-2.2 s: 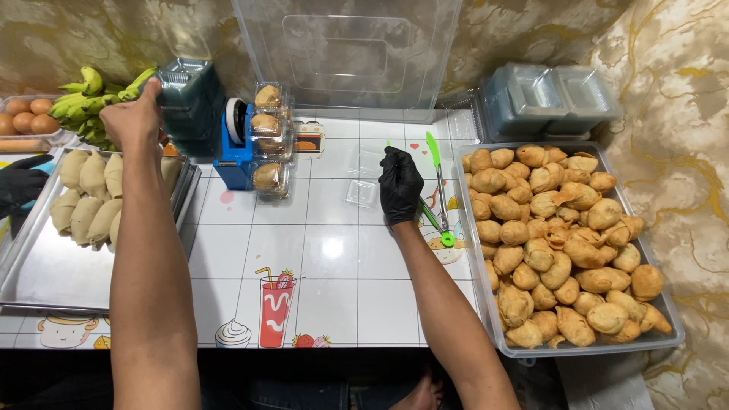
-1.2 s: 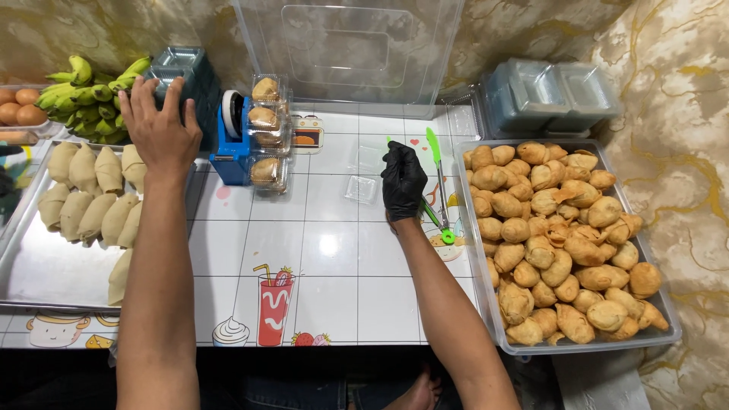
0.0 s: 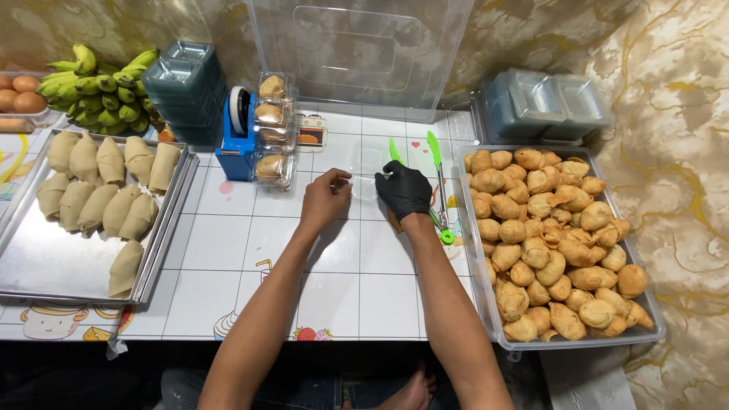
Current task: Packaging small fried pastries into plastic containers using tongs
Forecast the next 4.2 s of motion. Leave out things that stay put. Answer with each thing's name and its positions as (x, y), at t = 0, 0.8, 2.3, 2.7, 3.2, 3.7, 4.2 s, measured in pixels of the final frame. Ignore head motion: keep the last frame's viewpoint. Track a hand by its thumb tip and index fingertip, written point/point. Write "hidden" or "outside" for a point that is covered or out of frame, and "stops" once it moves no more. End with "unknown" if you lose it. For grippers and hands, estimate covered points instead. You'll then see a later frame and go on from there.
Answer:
small clear plastic clamshell container: (364, 180) (359, 187) (348, 178) (354, 174) stops
green-tipped tongs: (435, 184) (421, 174) (380, 122) (513, 128) (639, 192) (631, 187) (617, 183)
left hand: (349, 189)/(351, 178) (349, 194)/(347, 160) (344, 190)/(350, 163) stops
right hand: (376, 175)/(385, 172) (406, 161)/(412, 157) (358, 128)/(382, 83) (486, 141)/(502, 102) (617, 214)/(601, 174) (629, 190)/(585, 178) (601, 185)/(574, 179)

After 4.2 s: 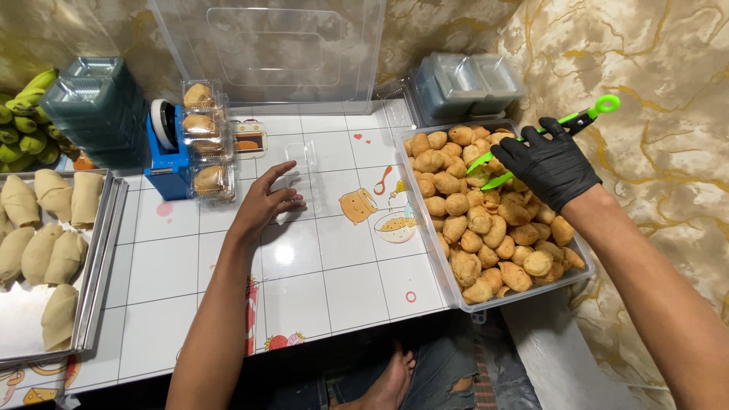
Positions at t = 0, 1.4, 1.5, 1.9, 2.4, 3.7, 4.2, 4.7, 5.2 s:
small clear plastic clamshell container: (298, 174) (306, 180) (309, 185) (312, 184) (306, 185) (306, 182) stops
green-tipped tongs: (535, 146) (409, 134) (379, 148) (360, 161) (377, 136) (362, 154) (367, 162) stops
small fried pastry: hidden (343, 168) (320, 182) (315, 195) (306, 187) stops
left hand: (293, 193)/(296, 164) (296, 202)/(299, 167) (299, 208)/(305, 171) (297, 205)/(302, 170) (295, 200)/(297, 165) (295, 198)/(294, 163) (295, 197)/(295, 163) (295, 195)/(294, 161) (291, 192)/(293, 160)
right hand: (522, 150)/(499, 148) (401, 146)/(381, 136) (371, 159)/(354, 152) (354, 170)/(334, 169) (361, 153)/(343, 146) (347, 155)/(369, 136) (345, 163)/(380, 138) (311, 169)/(324, 141) (313, 188)/(312, 155)

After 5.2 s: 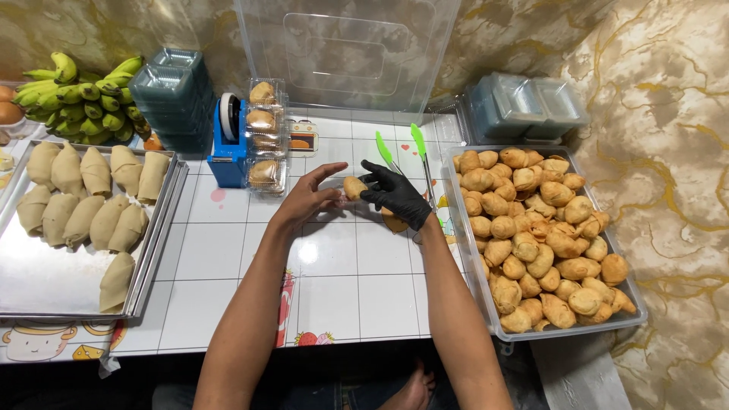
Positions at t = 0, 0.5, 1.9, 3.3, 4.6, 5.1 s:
left hand: (339, 195)/(344, 164) (339, 196)/(345, 165) (338, 191)/(343, 166) (343, 179)/(347, 176) (343, 195)/(334, 169) (345, 195)/(337, 167)
right hand: (360, 194)/(363, 162) (368, 175)/(373, 162) (365, 177)/(367, 173) (362, 176)/(361, 174) (353, 186)/(362, 171) (358, 189)/(364, 176)

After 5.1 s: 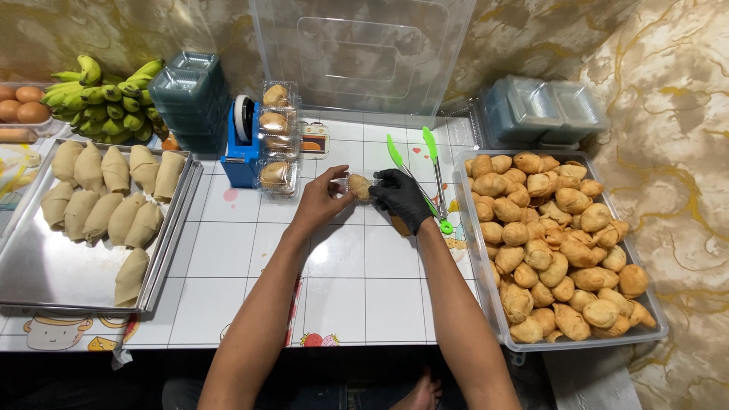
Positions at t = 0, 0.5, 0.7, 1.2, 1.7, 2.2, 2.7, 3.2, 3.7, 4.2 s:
left hand: (354, 195)/(347, 168) (356, 194)/(343, 163) (355, 193)/(348, 173) (355, 195)/(345, 168) (333, 164)/(333, 164) (225, 156)/(224, 157) (230, 154)/(231, 159) (227, 149)/(233, 156) (229, 152)/(237, 170) (233, 152)/(236, 175)

